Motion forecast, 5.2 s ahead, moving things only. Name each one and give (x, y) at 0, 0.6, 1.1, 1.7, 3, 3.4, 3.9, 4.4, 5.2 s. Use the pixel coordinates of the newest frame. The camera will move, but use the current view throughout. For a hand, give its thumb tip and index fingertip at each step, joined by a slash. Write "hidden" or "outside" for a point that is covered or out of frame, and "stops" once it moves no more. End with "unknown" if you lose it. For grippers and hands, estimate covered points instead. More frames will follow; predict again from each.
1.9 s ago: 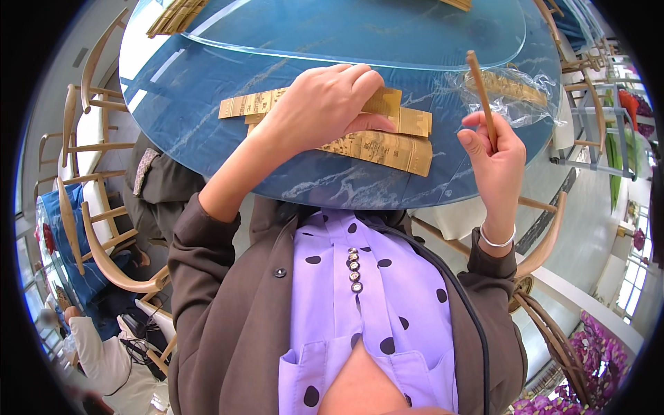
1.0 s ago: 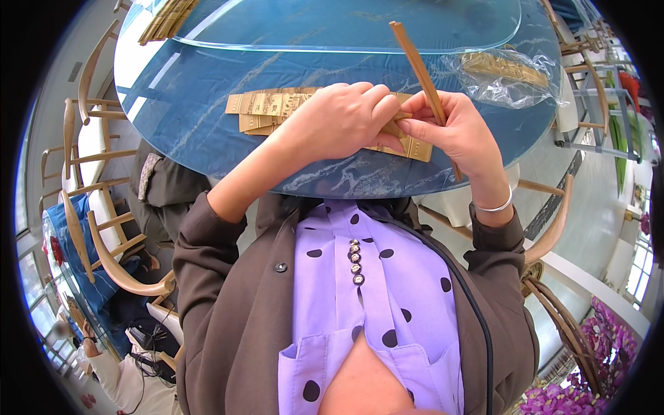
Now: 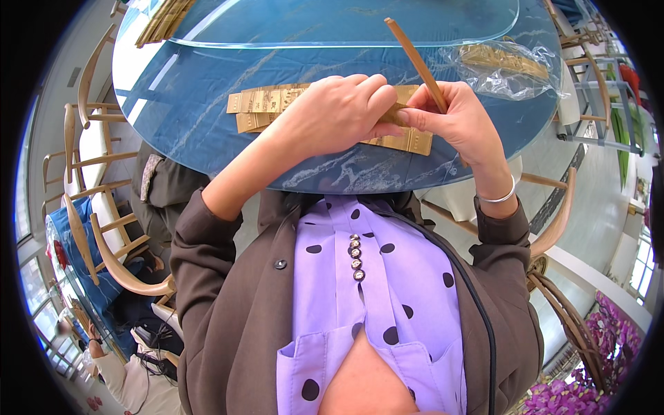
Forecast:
gold paper chopstick sleeve: (316, 103) (307, 95) (308, 91) (330, 57) (235, 27) (242, 23) (164, 37) outside (230, 20)
pair of wooden chopsticks: (436, 93) (477, 115) (457, 116) (417, 81) (361, 97) (360, 91) (303, 67) (355, 49) (345, 89)
left hand: (396, 132)/(376, 103) (389, 119)/(364, 88) (389, 123)/(370, 93) (360, 70)/(333, 42) (265, 32)/(309, 34) (271, 34)/(317, 34) (193, 22)/(224, 11) outside (248, 17)/(298, 14)
right hand: (398, 115)/(407, 117) (461, 106)/(481, 118) (439, 110)/(447, 110) (398, 90)/(380, 88) (372, 105)/(382, 108) (365, 99)/(372, 92) (368, 122)/(384, 78) (427, 147)/(427, 119) (409, 174)/(406, 144)

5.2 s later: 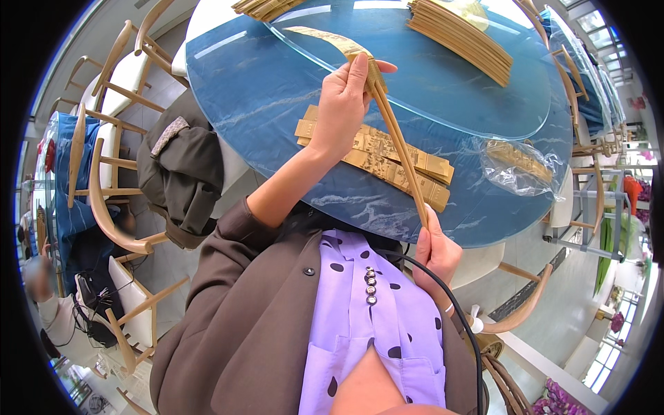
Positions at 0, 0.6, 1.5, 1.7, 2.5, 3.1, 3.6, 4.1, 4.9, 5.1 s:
gold paper chopstick sleeve: (340, 44) (337, 54) (342, 65) (351, 72) (351, 69) (381, 92) (391, 113) (395, 115) (407, 121) (405, 115)
pair of wooden chopsticks: (399, 143) (399, 156) (389, 146) (390, 146) (382, 151) (388, 188) hidden hidden hidden hidden
left hand: (357, 50)/(390, 67) (364, 86)/(387, 103) (352, 73)/(377, 92) (364, 86)/(387, 106) (363, 84)/(381, 109) (385, 119)/(395, 145) (392, 141)/(394, 167) (394, 148)/(391, 171) (401, 151)/(394, 168) (399, 150)/(393, 168)
right hand: (419, 228)/(426, 203) (421, 227)/(429, 201) (412, 221)/(421, 194) (410, 215)/(419, 188) (386, 216)/(397, 208) (381, 217)/(392, 211) (378, 213)/(387, 205) (376, 213)/(387, 204) (382, 210)/(391, 204) (387, 209)/(390, 207)

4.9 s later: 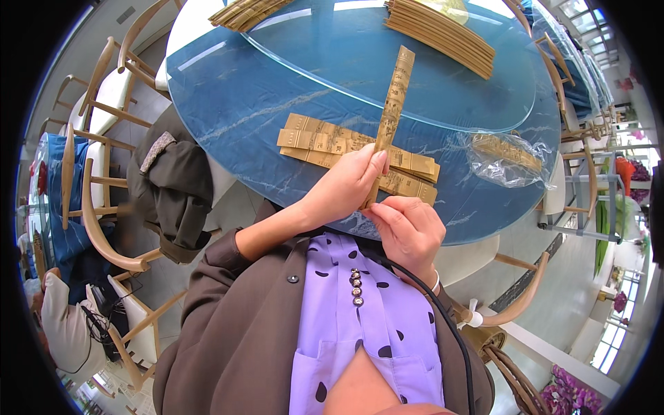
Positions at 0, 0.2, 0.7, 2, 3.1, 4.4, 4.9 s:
gold paper chopstick sleeve: (389, 122) (386, 117) (407, 119) outside hidden hidden hidden
pair of wooden chopsticks: hidden hidden hidden hidden (428, 54) (518, 168) (523, 177)
left hand: (385, 153)/(379, 170) (383, 153)/(378, 171) (382, 165)/(376, 188) (234, 3)/(232, 6) (354, 163)/(355, 157) (408, 168)/(408, 148) (413, 169)/(410, 155)
right hand: (369, 214)/(377, 207) (374, 212)/(376, 210) (391, 189)/(406, 171) (436, 85)/(435, 88) (433, 56)/(437, 52) (556, 175)/(511, 164) (561, 189)/(517, 176)

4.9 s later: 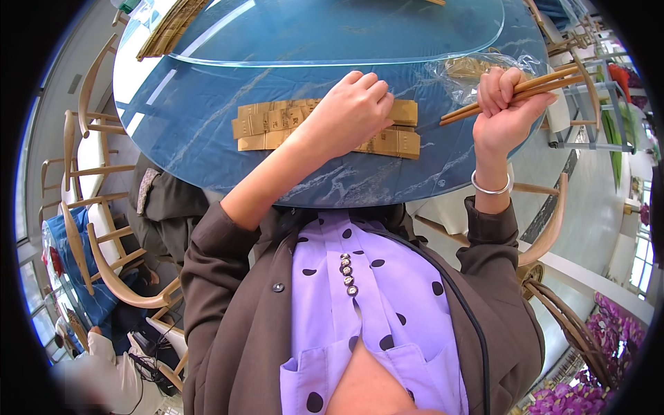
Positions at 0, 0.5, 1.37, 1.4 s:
gold paper chopstick sleeve: (316, 116) (314, 97) (322, 106) (325, 109)
pair of wooden chopsticks: (513, 93) (516, 101) (428, 149) (426, 154)
left hand: (386, 119)/(378, 105) (383, 109)/(385, 88) (351, 138)/(359, 142) (349, 134)/(360, 137)
right hand: (561, 98)/(505, 94) (569, 101)/(512, 93) (386, 158)/(378, 147) (383, 161)/(375, 150)

